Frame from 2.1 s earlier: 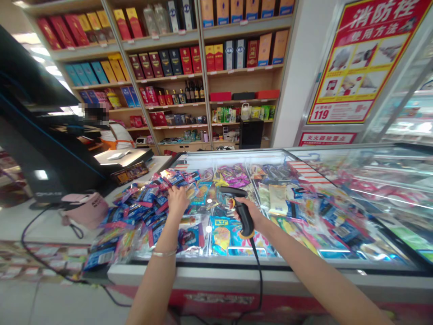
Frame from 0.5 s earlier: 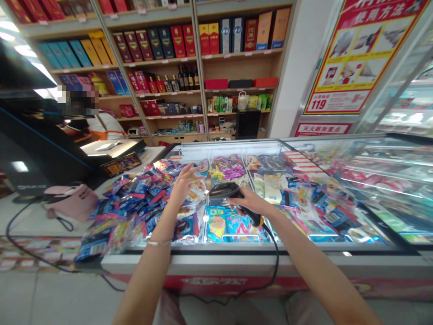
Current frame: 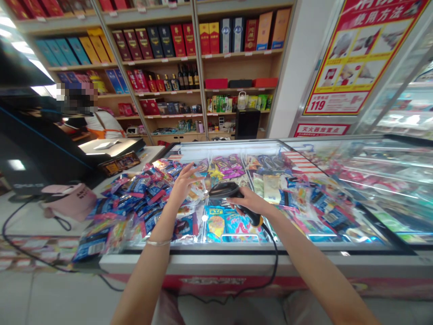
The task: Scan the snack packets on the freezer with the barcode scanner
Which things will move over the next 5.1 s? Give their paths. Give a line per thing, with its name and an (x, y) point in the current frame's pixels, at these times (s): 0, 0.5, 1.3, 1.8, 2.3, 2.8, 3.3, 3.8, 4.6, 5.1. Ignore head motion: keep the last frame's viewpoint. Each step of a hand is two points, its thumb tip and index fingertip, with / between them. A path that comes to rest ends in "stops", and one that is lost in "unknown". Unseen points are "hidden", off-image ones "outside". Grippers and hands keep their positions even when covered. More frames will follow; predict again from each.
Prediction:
black and yellow barcode scanner: (236, 199) (239, 193) (385, 208) (384, 209) (382, 211) (347, 190) (240, 188) (238, 196) (232, 200) (232, 202)
clear snack packet with orange filling: (197, 187) (196, 182) (307, 189) (310, 196) (308, 198) (298, 195) (298, 195) hidden hidden hidden
clear snack packet with yellow filling: hidden hidden hidden hidden hidden hidden (194, 194) (195, 196) (193, 176) (195, 175)
left hand: (188, 180)/(204, 179) (189, 179)/(203, 175) (293, 189)/(301, 176) (311, 205)/(306, 184) (309, 202)/(304, 184) (251, 176)/(249, 161) (188, 181)/(192, 177) (198, 203)/(202, 190) (196, 177)/(197, 173) (200, 177)/(198, 173)
right hand: (226, 199)/(232, 204) (231, 191)/(231, 193) (383, 198)/(374, 200) (384, 200)/(377, 201) (381, 199)/(374, 201) (345, 181)/(337, 183) (234, 180)/(232, 185) (231, 188)/(229, 193) (230, 194)/(223, 196) (229, 196)/(223, 198)

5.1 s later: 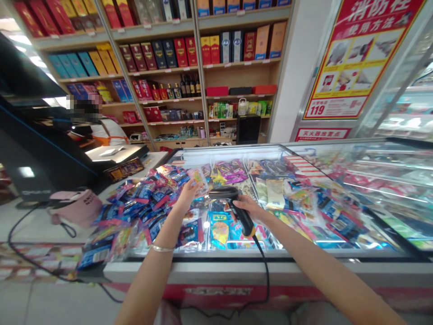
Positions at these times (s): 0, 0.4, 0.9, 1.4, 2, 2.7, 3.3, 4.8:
black and yellow barcode scanner: (236, 207) (235, 207) (275, 197) (386, 205) (386, 212) (391, 212) (255, 183) (231, 201)
clear snack packet with yellow filling: (198, 181) (198, 181) (208, 175) (253, 184) (311, 196) (304, 197) stops
left hand: (203, 182)/(201, 179) (203, 183)/(201, 180) (211, 178)/(210, 172) unknown
right hand: (234, 201)/(228, 204) (234, 201)/(228, 205) (276, 189)/(266, 192) (396, 199)/(373, 194) (380, 202)/(373, 202) (381, 200)/(371, 198) (248, 176)/(247, 179) (223, 195)/(222, 198)

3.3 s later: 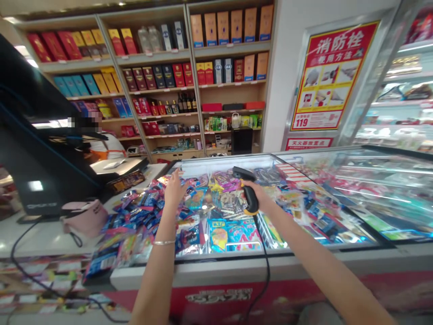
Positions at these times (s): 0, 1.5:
black and yellow barcode scanner: (248, 188) (228, 206)
left hand: (187, 182)/(180, 169) (202, 196)/(205, 185)
right hand: (243, 183)/(241, 185) (221, 201)/(220, 204)

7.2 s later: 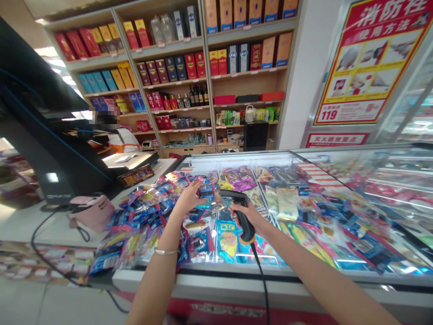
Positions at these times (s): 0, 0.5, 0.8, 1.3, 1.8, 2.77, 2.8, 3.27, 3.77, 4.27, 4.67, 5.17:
black and yellow barcode scanner: (241, 212) (242, 209) (242, 209) (241, 210) (243, 206) (409, 234) (410, 235) (414, 238) (402, 233) (267, 201) (227, 217) (231, 218)
blue and pink snack packet: (205, 190) (208, 188) (207, 188) (208, 188) (207, 185) (310, 201) (310, 202) (314, 205) stops
left hand: (203, 198)/(205, 185) (204, 195)/(205, 182) (206, 196)/(204, 180) (204, 196)/(203, 178) (202, 193)/(204, 173) (320, 213)/(309, 194) (322, 215)/(310, 194) (322, 218)/(313, 197) (298, 201)/(288, 178) (196, 183)/(191, 172) (189, 196)/(183, 185) (181, 181)/(183, 182)
right hand: (230, 205)/(232, 210) (231, 203)/(234, 207) (230, 204)/(234, 209) (230, 204)/(233, 208) (233, 200)/(235, 203) (396, 220)/(393, 226) (397, 221)/(394, 228) (399, 223)/(392, 230) (387, 218)/(381, 221) (257, 194)/(256, 197) (217, 211)/(219, 215) (221, 212)/(222, 216)

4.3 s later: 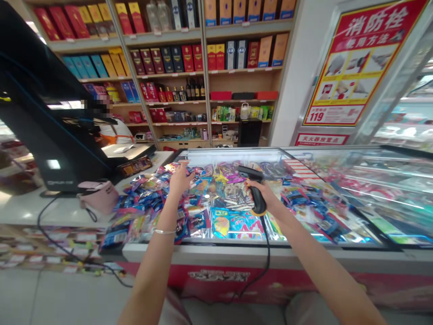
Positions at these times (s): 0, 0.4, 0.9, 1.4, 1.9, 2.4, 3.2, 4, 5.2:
black and yellow barcode scanner: (255, 187) (222, 201) (225, 202) (227, 198) (227, 197) (227, 198) (227, 199) (226, 199) (239, 192)
clear pink-edged packet with yellow snack: hidden hidden (179, 172) (197, 181) (203, 184) (195, 179) (195, 182) (192, 181) (193, 178)
left hand: (194, 173)/(190, 163) (187, 185)/(182, 175) (181, 171)/(182, 172) (192, 171)/(193, 172) (204, 189)/(208, 186) (190, 177)/(191, 177) (189, 174)/(187, 178) (190, 172)/(184, 176) (191, 174)/(189, 175)
right hand: (247, 182)/(246, 184) (214, 196)/(214, 199) (217, 197)/(217, 201) (218, 193)/(220, 199) (219, 193)/(221, 199) (219, 195)/(222, 200) (220, 200)/(223, 204) (219, 201)/(223, 205) (231, 191)/(234, 195)

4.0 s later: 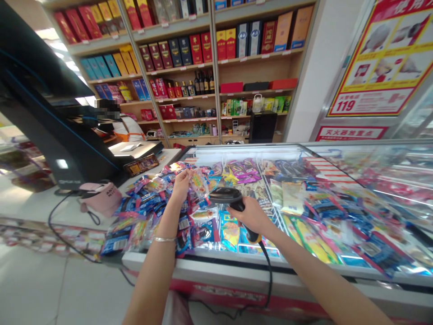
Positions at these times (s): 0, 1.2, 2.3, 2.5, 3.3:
black and yellow barcode scanner: (237, 208) (252, 200) outside outside (280, 188)
clear pink-edged packet with yellow snack: (198, 183) (199, 180) (331, 192) (332, 196) hidden
left hand: (195, 173)/(189, 178) (196, 176)/(193, 176) (329, 195)/(323, 187) (332, 197)/(325, 187) unknown
right hand: (228, 209)/(233, 214) (243, 198)/(246, 203) (431, 223)/(423, 229) (430, 223)/(422, 229) (270, 180)/(271, 184)

